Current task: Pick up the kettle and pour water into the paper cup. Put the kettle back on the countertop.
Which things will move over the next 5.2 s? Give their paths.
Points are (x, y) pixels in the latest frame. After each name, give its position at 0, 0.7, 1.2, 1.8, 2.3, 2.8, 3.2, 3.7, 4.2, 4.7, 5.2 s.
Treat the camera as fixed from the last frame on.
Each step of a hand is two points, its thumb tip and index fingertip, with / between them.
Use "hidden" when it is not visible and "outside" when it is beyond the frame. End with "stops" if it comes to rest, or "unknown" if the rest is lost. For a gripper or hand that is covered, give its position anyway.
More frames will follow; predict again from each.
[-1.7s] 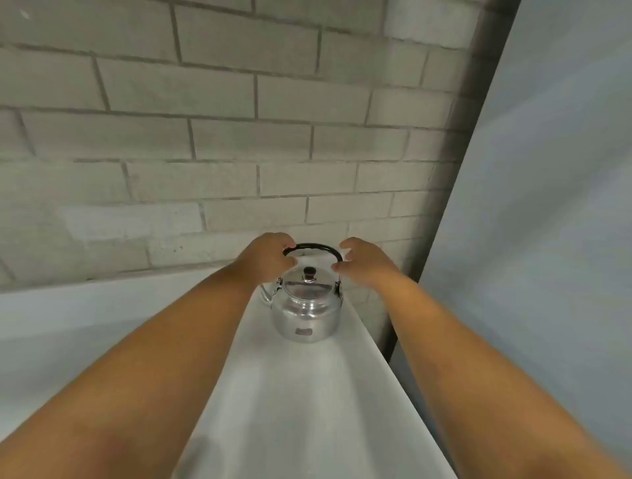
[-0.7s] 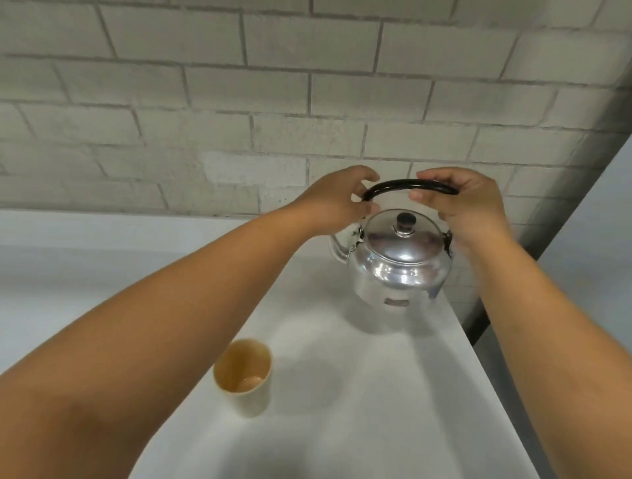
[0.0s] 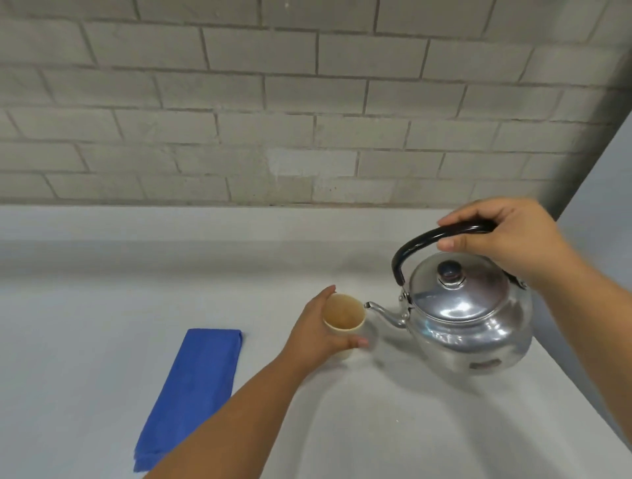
silver kettle with black handle: (466, 314) (447, 316) (447, 311) (449, 309) (454, 309) (449, 313) (468, 302) (465, 264) (441, 249) (428, 248) (419, 252)
left hand: (371, 345)/(338, 286) (364, 333)/(340, 291) (366, 334)/(341, 292) (365, 335)/(340, 293) (365, 335)/(340, 293) (367, 338)/(340, 290) (438, 263)/(409, 220) (461, 207)/(454, 207) (437, 204)/(431, 208) (421, 205)/(414, 206) (369, 203)/(360, 193)
right hand: (437, 250)/(440, 225) (399, 254)/(402, 233) (396, 248)/(397, 227) (396, 247)/(397, 226) (397, 247)/(398, 226) (405, 251)/(406, 227) (455, 237)/(462, 221) (496, 211)/(491, 198) (474, 206)/(468, 209) (454, 204)/(448, 203) (378, 209)/(371, 191)

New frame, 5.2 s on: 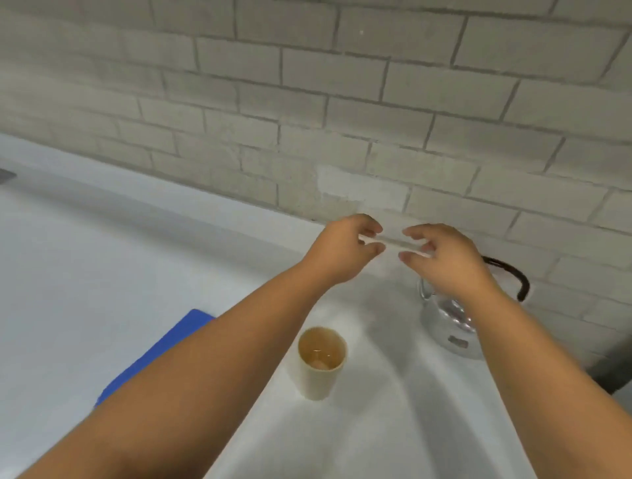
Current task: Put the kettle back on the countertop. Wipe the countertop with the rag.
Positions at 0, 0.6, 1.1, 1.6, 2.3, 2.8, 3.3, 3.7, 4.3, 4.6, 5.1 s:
blue folded rag: (158, 354) (200, 362) (197, 363) outside outside (256, 453) (225, 463) (237, 425) (240, 427) (246, 416) (204, 359)
left hand: (385, 243)/(381, 230) (150, 377)/(132, 362) (145, 391)/(143, 394) outside (202, 369)/(215, 336) (199, 363)/(214, 335) (197, 360)/(213, 335) (196, 359)/(212, 334) outside/(201, 476) outside (120, 440)/(140, 421)
right hand: (399, 253)/(400, 232) (196, 335)/(215, 301) (205, 336)/(197, 351) outside/(404, 457) (316, 442)/(342, 412) (247, 405)/(273, 375) (206, 410)/(234, 375) (214, 375)/(249, 353) (241, 371)/(243, 357) (240, 368)/(247, 365) (213, 317)/(217, 316)

